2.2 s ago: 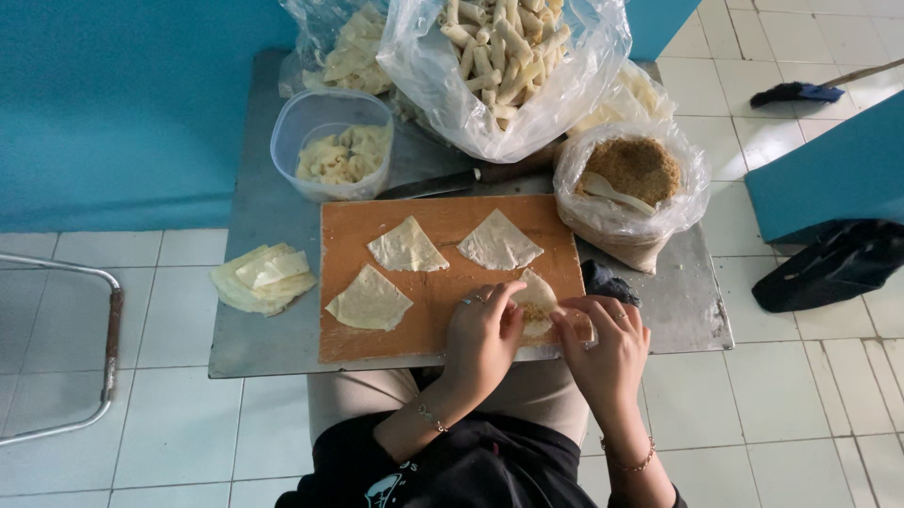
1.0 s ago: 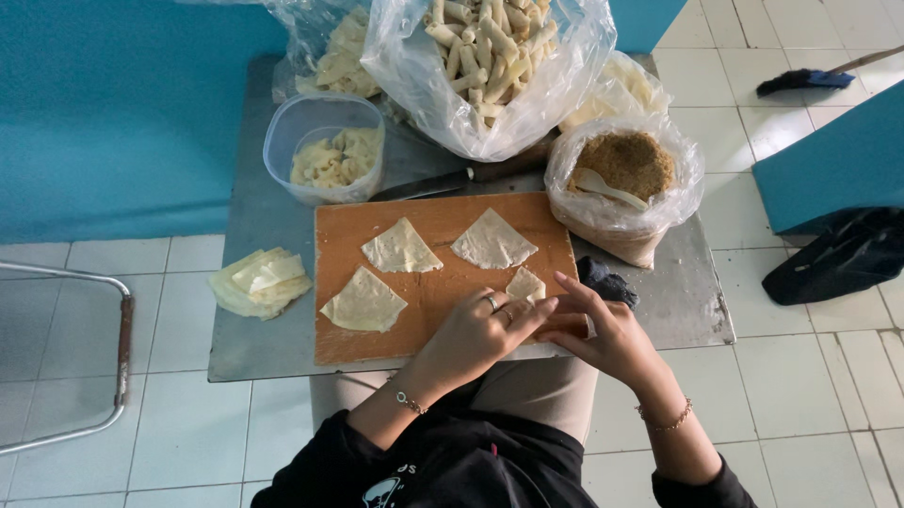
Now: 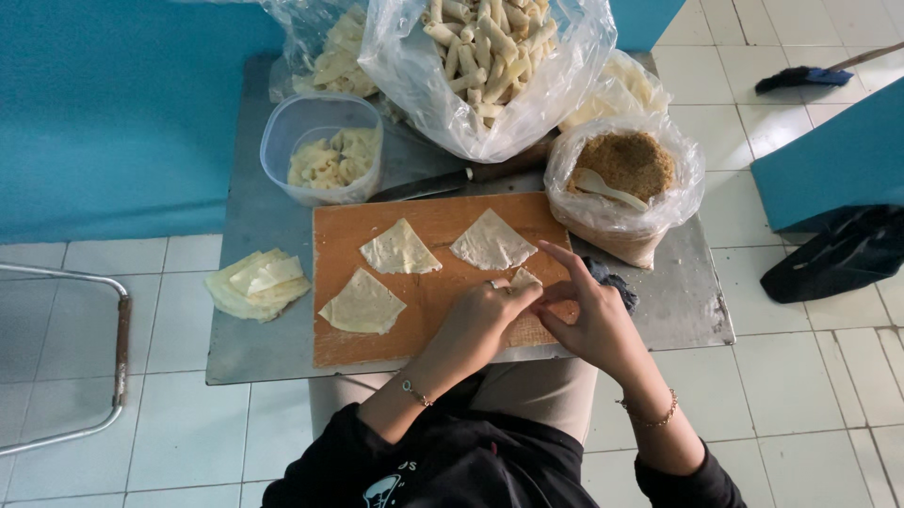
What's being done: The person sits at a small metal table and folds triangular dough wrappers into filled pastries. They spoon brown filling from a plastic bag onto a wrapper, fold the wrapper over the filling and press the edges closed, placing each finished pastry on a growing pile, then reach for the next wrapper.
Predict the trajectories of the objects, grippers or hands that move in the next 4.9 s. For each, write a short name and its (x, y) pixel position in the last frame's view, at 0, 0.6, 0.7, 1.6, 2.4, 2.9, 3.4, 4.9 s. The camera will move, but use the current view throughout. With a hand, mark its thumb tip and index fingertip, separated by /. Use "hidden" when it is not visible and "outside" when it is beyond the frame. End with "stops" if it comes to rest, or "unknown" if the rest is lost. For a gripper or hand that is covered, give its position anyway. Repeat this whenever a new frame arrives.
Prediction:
triangular dough wrapper: (525, 289) (528, 291) (529, 287) (528, 285) (524, 282) (523, 277) (519, 272) hidden
triangular dough wrapper: (362, 306) (362, 306) (362, 306) (362, 306) (362, 306) (362, 306) (362, 306) (383, 297)
left hand: (513, 309)/(537, 287) (509, 305)/(519, 300) (507, 313)/(518, 305) (519, 302)/(515, 298) (509, 305)/(514, 295) (507, 299)/(518, 278) (512, 292)/(517, 270) (361, 305)/(353, 303)
right hand: (540, 313)/(548, 241) (540, 307)/(540, 300) (541, 311)/(538, 300) (534, 313)/(533, 302) (540, 308)/(528, 296) (542, 301)/(527, 281) (538, 291)/(526, 267) (518, 109)/(527, 98)

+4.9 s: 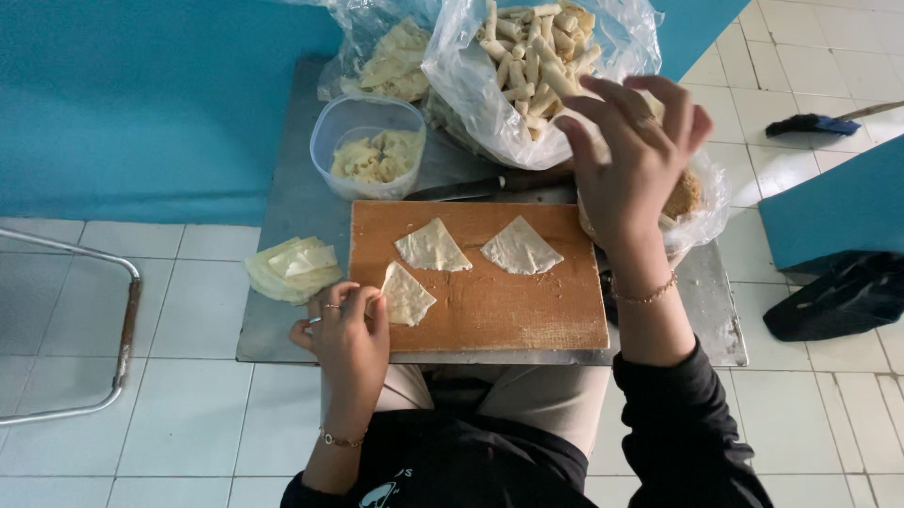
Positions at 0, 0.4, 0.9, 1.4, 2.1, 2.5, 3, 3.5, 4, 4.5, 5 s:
pale plastic spoon: (632, 208) (632, 208) (641, 198) (648, 205) (563, 290) (503, 317) (503, 322) (511, 316) (561, 251) (550, 256) (616, 238)
triangular dough wrapper: (404, 296) (420, 298) (467, 309) (471, 314) (465, 318) stops
left hand: (382, 303)/(375, 299) (410, 291)/(406, 283) (454, 299)/(444, 280) (456, 315)/(442, 286) (434, 313)/(427, 288) (440, 326)/(445, 306) (444, 331)/(451, 317) (441, 332)/(443, 314) (441, 327)/(439, 314) stops
right hand: (559, 126)/(569, 118) (669, 204)/(685, 191) (675, 213)/(682, 209) (696, 212)/(701, 204) (614, 297)/(607, 288) (548, 329)/(540, 320) (550, 335)/(539, 324) (556, 325)/(549, 317) (606, 266)/(600, 254) (603, 279)/(589, 265) (660, 262)/(660, 256)

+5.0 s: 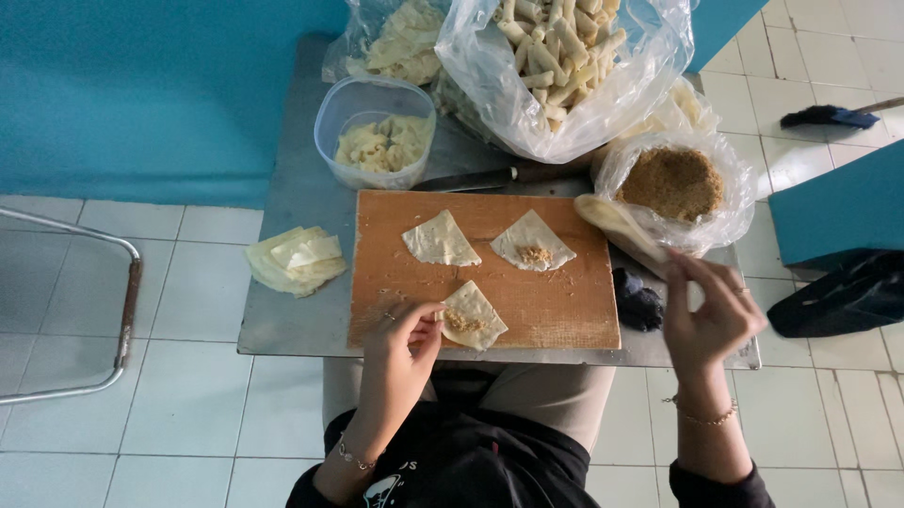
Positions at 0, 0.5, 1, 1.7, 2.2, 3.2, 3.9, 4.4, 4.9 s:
pale plastic spoon: (631, 234) (659, 202) stops
triangular dough wrapper: (470, 317) (472, 317) (469, 316) (466, 314) (465, 303) (467, 303) (471, 297) stops
left hand: (441, 324)/(441, 305) (444, 318)/(440, 295) (448, 320)/(446, 297) (435, 350)/(465, 308) (449, 337)/(459, 326) (443, 332)/(450, 320) (461, 311)/(459, 309) (454, 317)/(458, 303) (451, 312)/(458, 300)
right hand: (676, 261)/(677, 254) (550, 327)/(556, 305) (495, 348)/(502, 333) (463, 355)/(472, 314) (475, 339)/(474, 320) (471, 340)/(472, 320) (478, 320)/(472, 308) stops

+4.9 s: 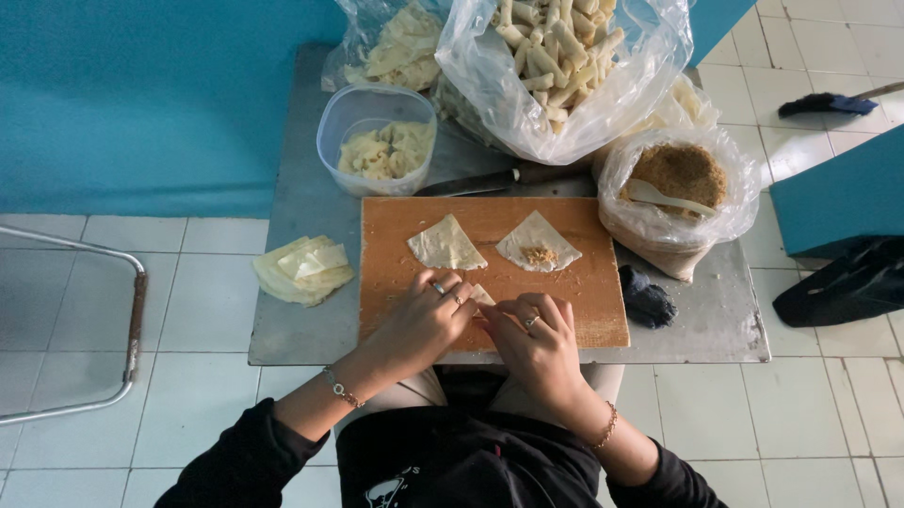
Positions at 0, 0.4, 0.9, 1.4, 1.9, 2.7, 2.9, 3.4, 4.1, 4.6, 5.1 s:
pale plastic spoon: (668, 199) (668, 199) (668, 199) (668, 199) (668, 199) (668, 199) (668, 199) (675, 195) (704, 194) (565, 285) (512, 313)
triangular dough wrapper: (480, 299) (476, 296) (476, 291) (479, 281) (476, 276) hidden hidden hidden hidden hidden hidden
triangular dough wrapper: (446, 246) (446, 246) (446, 246) (446, 246) (446, 246) (456, 245) (467, 252) (490, 302) (477, 308) stops
left hand: (461, 316)/(468, 303) (464, 313)/(473, 293) (464, 301)/(468, 289) (455, 296)/(465, 278) (418, 248)/(404, 238) (429, 238)/(430, 231) (448, 231)/(449, 225) (471, 283)/(472, 277) (449, 310)/(451, 304) (443, 305)/(442, 299) (442, 304)/(440, 295)
right hand: (488, 326)/(483, 304) (488, 316)/(480, 297) (488, 309)/(479, 284) (490, 303)/(481, 281) (474, 300)/(478, 269) (681, 96)/(685, 73) (689, 191)/(712, 170) (709, 199)/(711, 192) (759, 204)/(752, 198) (611, 289)/(602, 280) (561, 328)/(545, 312)

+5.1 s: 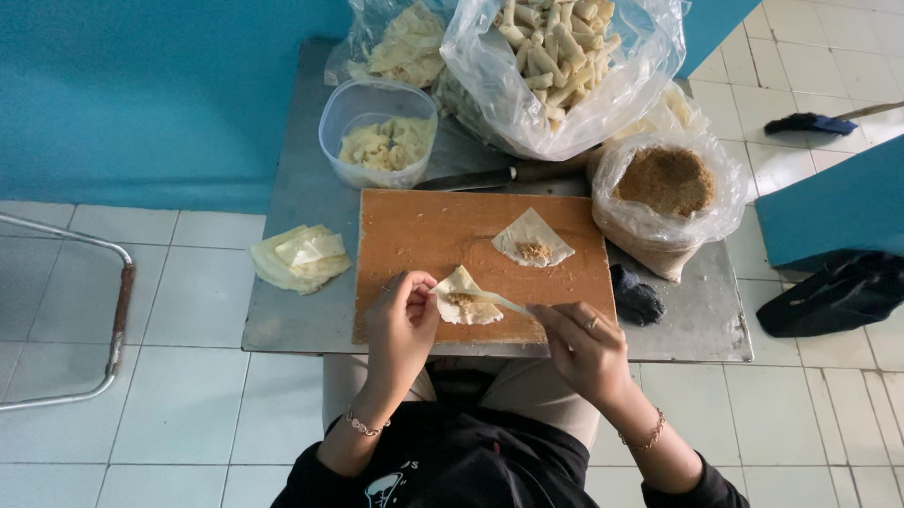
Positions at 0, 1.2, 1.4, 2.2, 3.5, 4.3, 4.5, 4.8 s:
pale plastic spoon: (501, 302) (512, 308) (605, 267) (653, 198) stops
left hand: (433, 294)/(432, 285) (436, 295)/(429, 279) (436, 294)/(429, 278) (437, 295)/(436, 280) (440, 320)/(466, 295) (441, 311)/(456, 290) (448, 303)/(458, 278) (454, 296)/(452, 279)
right hand: (549, 320)/(534, 303) (569, 338)/(551, 321) (651, 303)/(649, 289) (490, 320)/(499, 313) (460, 335)/(474, 270) (466, 311)/(468, 273) (465, 304)/(469, 282) (461, 305)/(464, 294)

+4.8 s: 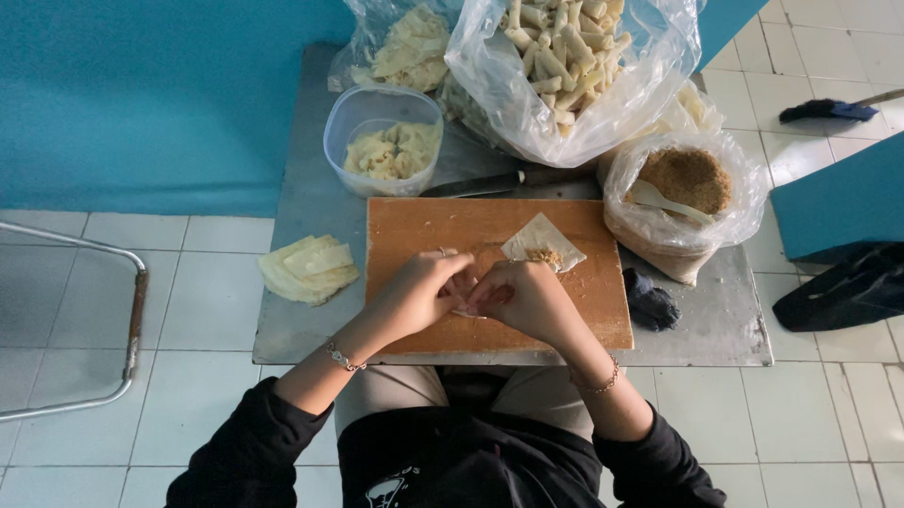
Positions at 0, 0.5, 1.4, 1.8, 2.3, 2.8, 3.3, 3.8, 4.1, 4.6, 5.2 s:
triangular dough wrapper: (466, 299) (475, 291) (471, 300) (471, 293) (471, 292) (471, 288) stops
left hand: (466, 304)/(464, 287) (454, 307)/(471, 299) (459, 303)/(478, 292) (460, 303)/(455, 300) (451, 315)/(459, 302) (450, 309)/(461, 296) (464, 299)/(460, 294) (460, 300)/(460, 295) (454, 305)/(465, 287) (455, 300)/(468, 283) (454, 291)/(463, 286)

